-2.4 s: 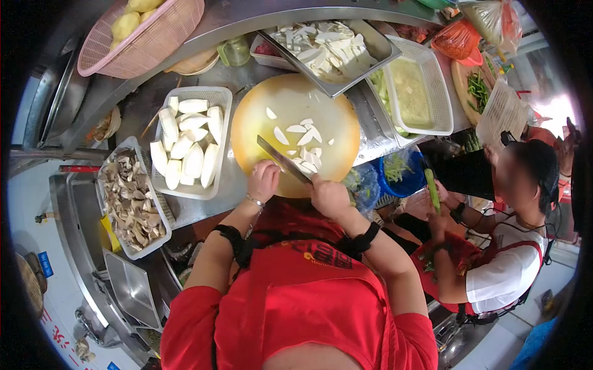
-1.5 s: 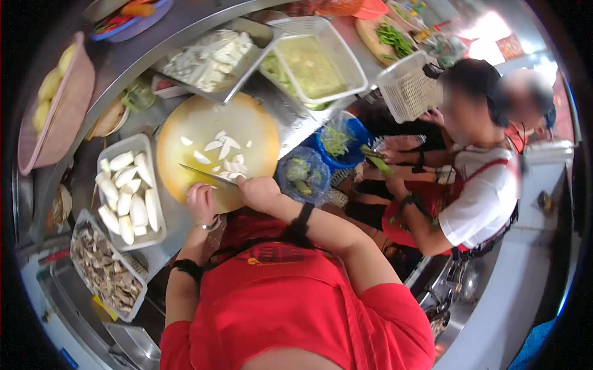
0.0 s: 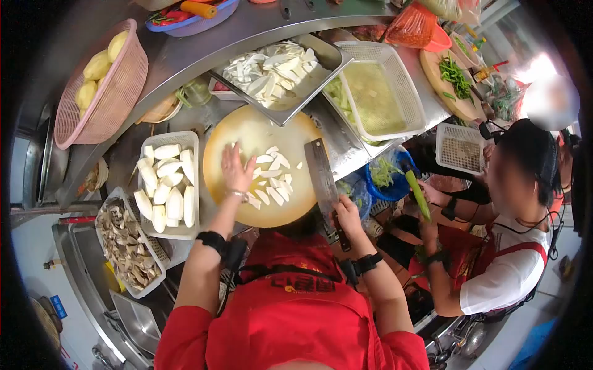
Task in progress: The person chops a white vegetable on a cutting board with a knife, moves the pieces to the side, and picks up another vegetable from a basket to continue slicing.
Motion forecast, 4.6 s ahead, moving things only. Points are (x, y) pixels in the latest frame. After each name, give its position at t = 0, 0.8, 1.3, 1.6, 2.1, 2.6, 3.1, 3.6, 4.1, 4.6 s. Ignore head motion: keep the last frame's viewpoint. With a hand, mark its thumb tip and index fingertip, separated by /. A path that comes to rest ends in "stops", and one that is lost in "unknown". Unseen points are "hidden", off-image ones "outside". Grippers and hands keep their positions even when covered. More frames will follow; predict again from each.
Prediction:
steel cleaver: (322, 180) (274, 202) (341, 110) (342, 161) (302, 182) (299, 183) stops
bunch of white mushroom slices: (271, 176) (258, 171) (295, 62) (280, 74) hidden hidden hidden hidden hidden hidden
white mushroom stem: (174, 204) (174, 204) (174, 204) (174, 204) (174, 204) (174, 204) (174, 204) (161, 192) (214, 182) (261, 191)
left hand: (253, 158)/(236, 143) (275, 188)/(258, 170) (283, 62)/(277, 50) (258, 158)/(254, 155) (256, 166)/(256, 162) (178, 146)/(180, 146) (177, 192)/(163, 173) (166, 187)/(163, 174) (200, 174)/(193, 160) (255, 194)/(247, 183)
right hand: (334, 202)/(329, 200) (288, 218)/(284, 221) (345, 151)/(342, 142) (357, 203)/(353, 197) (321, 211)/(324, 207) (317, 214)/(320, 210) stops

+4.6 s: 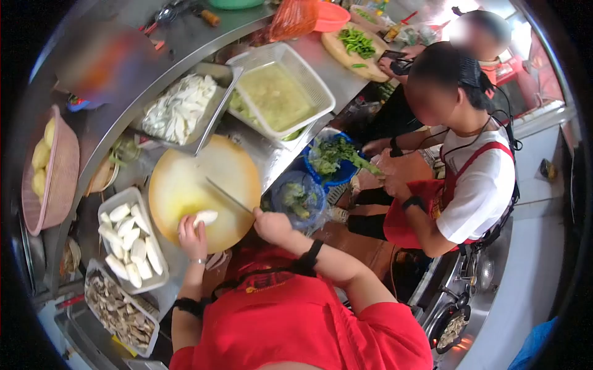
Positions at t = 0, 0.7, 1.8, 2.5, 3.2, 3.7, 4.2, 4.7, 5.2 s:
steel cleaver: (232, 197) (233, 198) (215, 215) (219, 202) (219, 213) (215, 209) (212, 211) (211, 214) (208, 216)
left hand: (202, 223)/(191, 216) (207, 225)/(199, 217) (201, 229)/(200, 223) (206, 224)/(204, 216) (211, 226)/(207, 225) stops
right hand: (258, 220)/(260, 215) (259, 217)/(261, 212) (247, 224)/(251, 218) (249, 214)/(251, 210) (249, 222)/(254, 219) (245, 224)/(250, 221) (241, 225)/(247, 221) (238, 226)/(245, 222) (237, 226)/(244, 223)

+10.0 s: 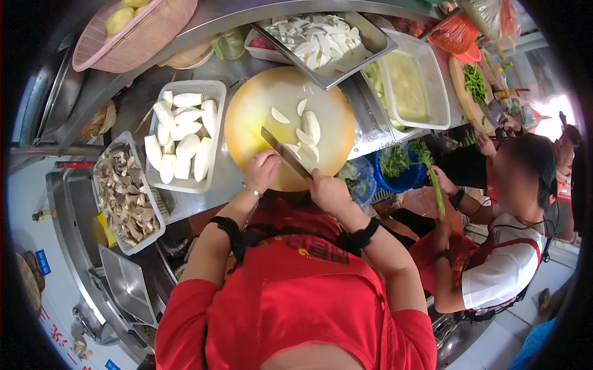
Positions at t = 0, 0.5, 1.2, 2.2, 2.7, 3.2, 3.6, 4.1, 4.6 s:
steel cleaver: (286, 154) (293, 153) (283, 151) (331, 164) (306, 148) (295, 154) (289, 152) stops
white mushroom stem half: (311, 127) (311, 127) (311, 127) (313, 128) (270, 148) (278, 162) stops
bunch of white mushroom slices: (304, 149) (304, 149) (304, 149) (304, 149) (314, 136) (298, 137) stops
right hand: (310, 180)/(318, 180) (312, 178)/(322, 179) (302, 175)/(310, 173) (357, 194)/(365, 195) (327, 173)/(331, 172) (318, 179)/(325, 177) (314, 178)/(322, 177) (313, 176)/(322, 175) (309, 176)/(318, 175)

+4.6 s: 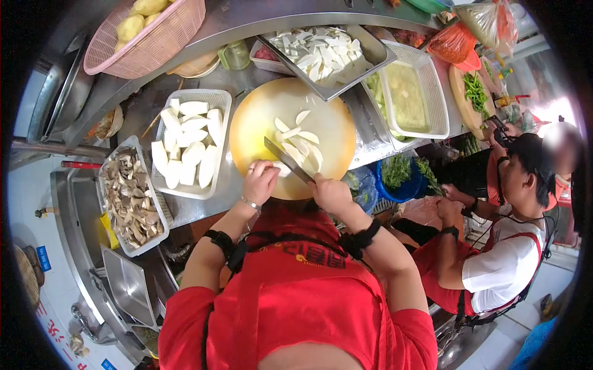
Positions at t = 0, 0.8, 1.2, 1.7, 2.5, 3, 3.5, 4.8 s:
left hand: (276, 173)/(277, 171) (275, 172)/(273, 173) (278, 173)/(279, 173) (269, 168)/(268, 161) (277, 173)/(275, 172) stops

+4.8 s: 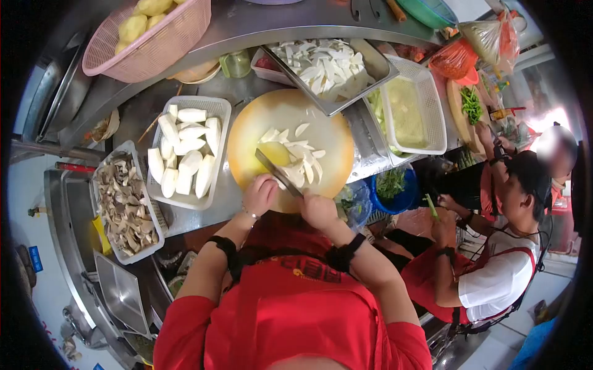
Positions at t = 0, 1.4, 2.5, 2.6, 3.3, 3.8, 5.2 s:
steel cleaver: (280, 174) (282, 179) (306, 180) (317, 182) (308, 189) (386, 111) (306, 181)
bunch of white mushroom slices: (298, 159) (298, 159) (297, 153) (293, 148) (290, 146) (349, 61) (332, 67)
left hand: (276, 187)/(274, 184) (274, 184)/(273, 182) (311, 176)/(314, 173) (302, 166)/(304, 163) (312, 167)/(300, 149) (354, 62)/(349, 45) (307, 147)/(298, 126)
right hand: (300, 200)/(306, 198) (305, 204)/(313, 202) (330, 196)/(333, 187) (344, 202)/(347, 192) (320, 209)/(315, 209) (391, 141)/(385, 137) (318, 205)/(313, 203)

